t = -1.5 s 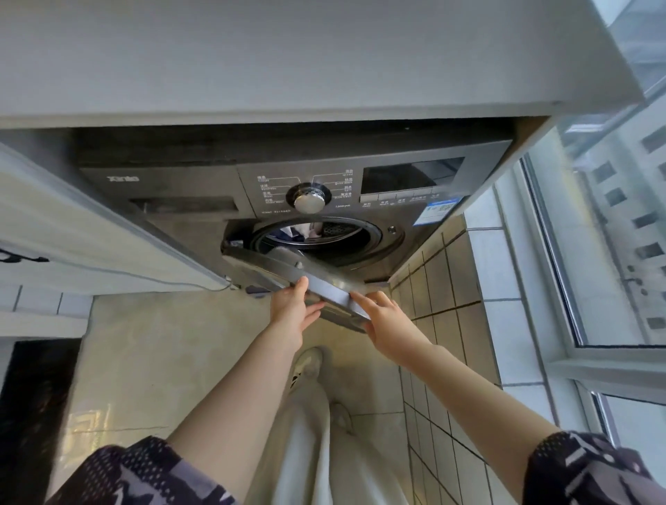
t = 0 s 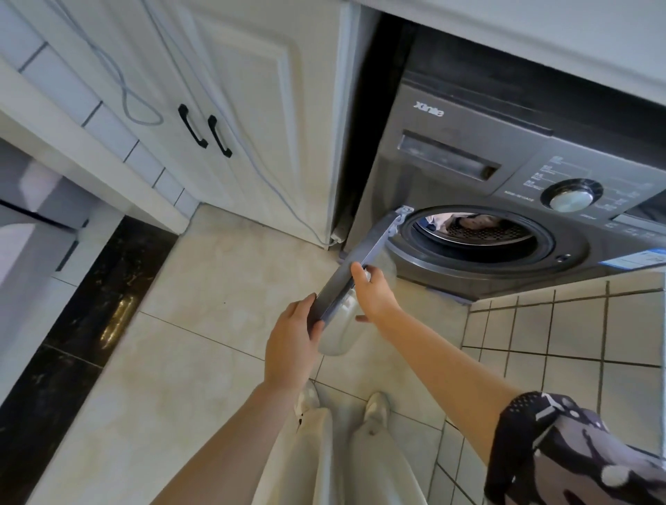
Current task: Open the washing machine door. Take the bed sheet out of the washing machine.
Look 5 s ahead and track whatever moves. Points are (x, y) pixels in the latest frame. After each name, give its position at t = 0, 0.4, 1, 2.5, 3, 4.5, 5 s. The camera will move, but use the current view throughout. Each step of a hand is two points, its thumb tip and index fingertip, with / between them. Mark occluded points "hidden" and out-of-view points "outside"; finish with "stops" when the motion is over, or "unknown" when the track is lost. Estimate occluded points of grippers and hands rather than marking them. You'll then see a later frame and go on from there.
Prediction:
round washing machine door: (352, 283) (332, 269) (321, 273) (344, 283) stops
pink bed sheet with navy trim: (458, 222) (458, 222) (458, 222) (471, 199) (472, 195) (458, 240) (452, 265)
left hand: (321, 318)/(312, 293) (288, 287)/(283, 262) (365, 291)/(372, 256) (430, 211)/(427, 193) (430, 224)/(436, 216) (439, 270)/(423, 249) (445, 281)/(422, 258)
right hand: (356, 264)/(362, 265) (335, 243)/(345, 252) (418, 268)/(418, 282) (447, 213)/(445, 187) (447, 214)/(445, 198) (441, 260)/(449, 253) (424, 304)/(431, 299)

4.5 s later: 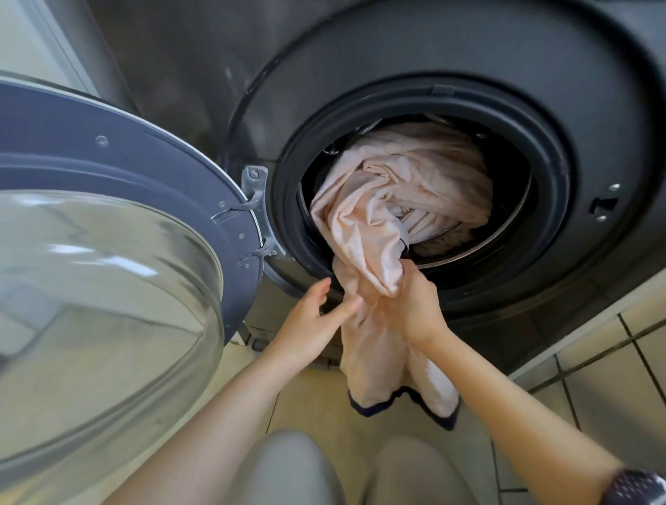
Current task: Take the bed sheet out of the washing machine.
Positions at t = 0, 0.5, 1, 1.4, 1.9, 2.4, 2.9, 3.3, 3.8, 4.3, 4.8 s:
pink bed sheet with navy trim: (385, 234) (369, 263) (346, 284) (342, 304) (340, 321) (363, 306) (374, 316) (343, 315) (331, 315) (338, 317) (328, 319)
left hand: (362, 296)/(336, 273) (380, 319)/(335, 289) (322, 376)/(327, 344) (249, 421)/(275, 365) (269, 442)/(270, 360) (293, 376)/(360, 320) (315, 377)/(370, 342) (274, 388)/(324, 349) (247, 407)/(282, 345) (271, 394)/(313, 347) (284, 394)/(336, 347)
right hand: (372, 288)/(386, 274) (336, 379)/(353, 365) (364, 303)/(323, 247) (352, 346)/(320, 297) (379, 316)/(333, 293) (345, 328)/(329, 320) (351, 332)/(347, 277) (382, 335)/(348, 251) (373, 313)/(362, 285) (356, 320)/(348, 293) (317, 364)/(295, 347)

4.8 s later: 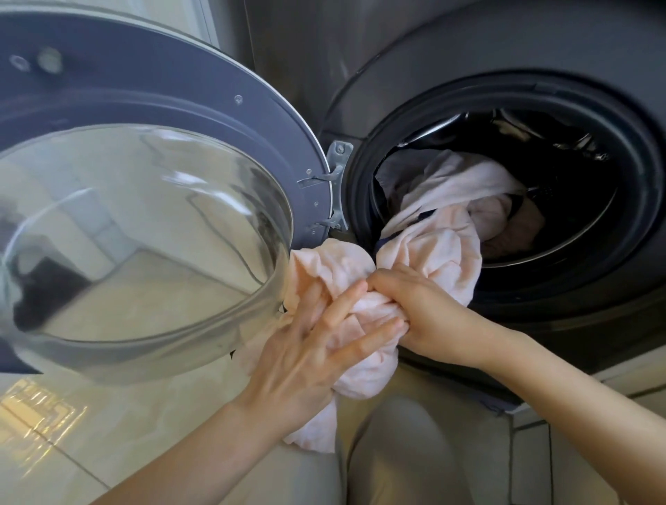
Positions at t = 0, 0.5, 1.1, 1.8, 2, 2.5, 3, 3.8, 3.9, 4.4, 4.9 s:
pink bed sheet with navy trim: (390, 286) (387, 293) (374, 296) (389, 290) (379, 300) (383, 320) (379, 327) (367, 310) (369, 310) (375, 295) (365, 304)
left hand: (338, 346)/(398, 308) (325, 350)/(372, 329) (308, 351)/(346, 318) (310, 347)/(348, 319) (316, 355)/(353, 328) (318, 368)/(390, 342) (330, 372)/(383, 354) (312, 345)/(339, 324) (308, 348)/(337, 328) (305, 358)/(358, 329) (314, 362)/(353, 291)
right hand: (374, 324)/(359, 303) (377, 351)/(350, 266) (418, 294)/(394, 239) (436, 297)/(416, 228) (411, 286)/(380, 264) (367, 358)/(348, 289) (376, 375)/(346, 273) (412, 277)/(406, 243) (426, 272)/(426, 254) (431, 260)/(467, 193) (378, 342)/(366, 285)

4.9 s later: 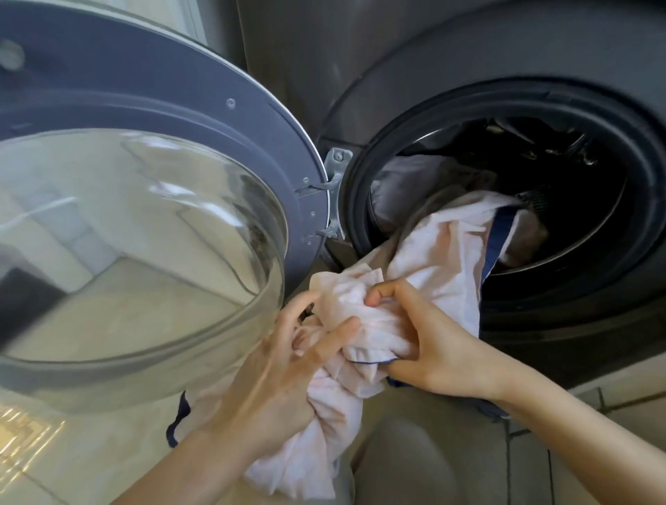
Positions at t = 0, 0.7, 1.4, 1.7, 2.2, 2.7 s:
pink bed sheet with navy trim: (369, 323) (372, 325) (384, 332) (374, 323) hidden hidden
left hand: (315, 385)/(358, 310) (318, 380)/(351, 348) (318, 405)/(370, 337) (230, 504)/(327, 363) unknown
right hand: (385, 363)/(371, 303) (427, 355)/(392, 253) (450, 282)/(438, 275) (512, 297)/(517, 276) unknown

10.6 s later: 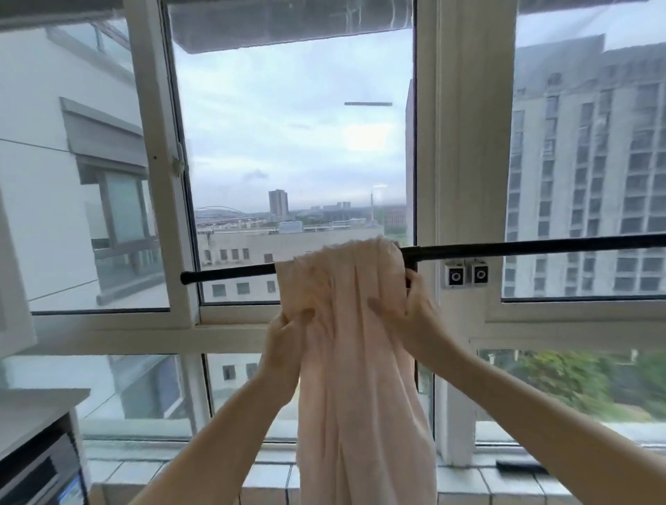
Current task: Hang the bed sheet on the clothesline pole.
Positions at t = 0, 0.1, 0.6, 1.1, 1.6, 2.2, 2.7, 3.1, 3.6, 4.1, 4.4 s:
pink bed sheet with navy trim: (359, 370) (361, 370) (370, 336) (364, 351) (316, 362) (308, 359) (271, 331) (232, 347) (265, 357) (223, 347) (218, 346)
left hand: (315, 314)/(323, 311) (323, 307)/(327, 311) (312, 219)/(297, 238) (306, 255)/(288, 290) (291, 307)/(301, 299) (289, 295)/(291, 303) (253, 243)/(262, 248) (267, 302)/(268, 292) (277, 289)/(281, 296) (231, 282)/(249, 277) (239, 286)/(232, 275)
right hand: (369, 301)/(398, 270) (357, 305)/(389, 277) (418, 205)/(407, 212) (368, 250)/(373, 241) (270, 284)/(301, 259) (294, 280)/(295, 279) (292, 227)/(285, 245) (253, 272)/(246, 270) (262, 279)/(272, 287) (227, 261)/(239, 268) (219, 261)/(218, 263)

